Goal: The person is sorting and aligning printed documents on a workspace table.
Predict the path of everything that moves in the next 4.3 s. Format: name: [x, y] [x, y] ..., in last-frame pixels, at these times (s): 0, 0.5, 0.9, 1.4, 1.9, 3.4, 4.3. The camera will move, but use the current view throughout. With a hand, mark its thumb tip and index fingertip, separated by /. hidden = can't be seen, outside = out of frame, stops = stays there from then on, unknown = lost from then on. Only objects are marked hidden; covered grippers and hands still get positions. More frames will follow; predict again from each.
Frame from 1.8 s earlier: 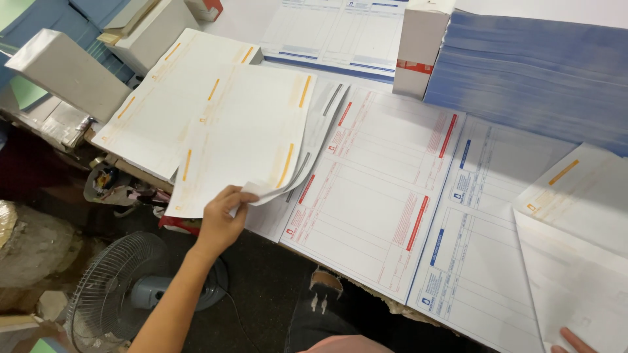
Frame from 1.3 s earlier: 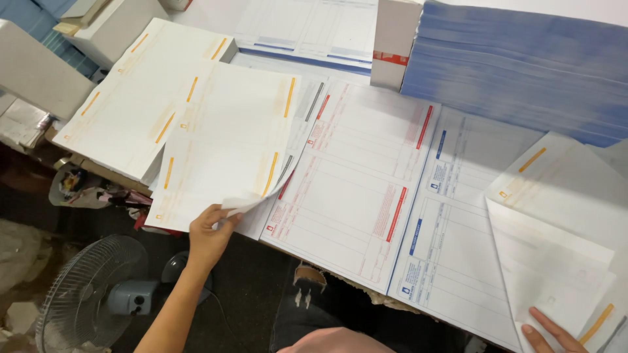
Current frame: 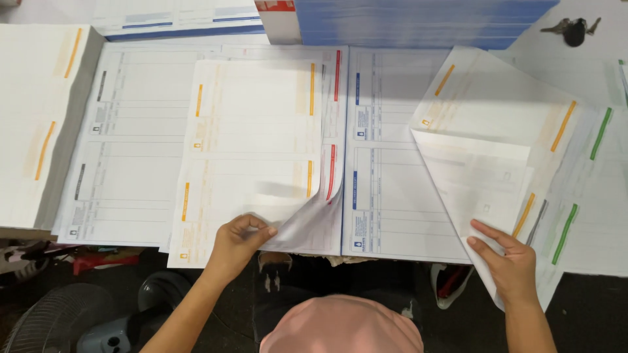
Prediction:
set of forms with orange-printed top sheet: [250, 159] [251, 155] [248, 157] [259, 166] [367, 166] [352, 168] hidden
fanned bundle of collated forms: [496, 167] [496, 167] [495, 167] [512, 169] [580, 194] [441, 157] [434, 187]
left hand: [275, 235]/[272, 233] [287, 239]/[286, 236] [278, 223]/[277, 223] [294, 240]/[299, 231] [415, 255]/[441, 247] [384, 259]/[397, 246] [370, 239]/[376, 218]
right hand: [467, 240]/[473, 224] [467, 241]/[473, 225] [467, 242]/[473, 226] [519, 233]/[530, 218] [620, 225]/outside [437, 264]/[440, 263] [457, 289]/[455, 267]

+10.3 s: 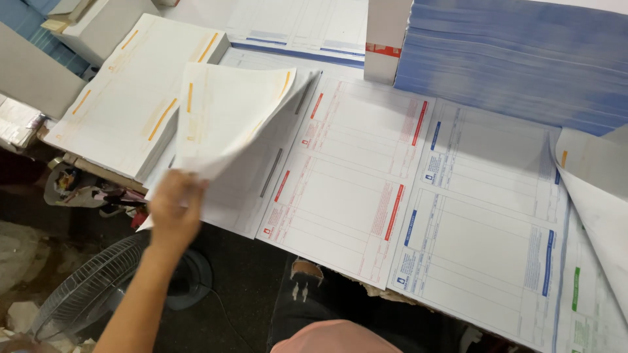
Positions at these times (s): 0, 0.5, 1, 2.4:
set of forms with orange-printed top sheet: [228, 118] [300, 175] [314, 169] [465, 209]
left hand: [206, 182]/[205, 181] [343, 271]/[342, 262] [338, 244]/[337, 238] [489, 300]/[481, 296]

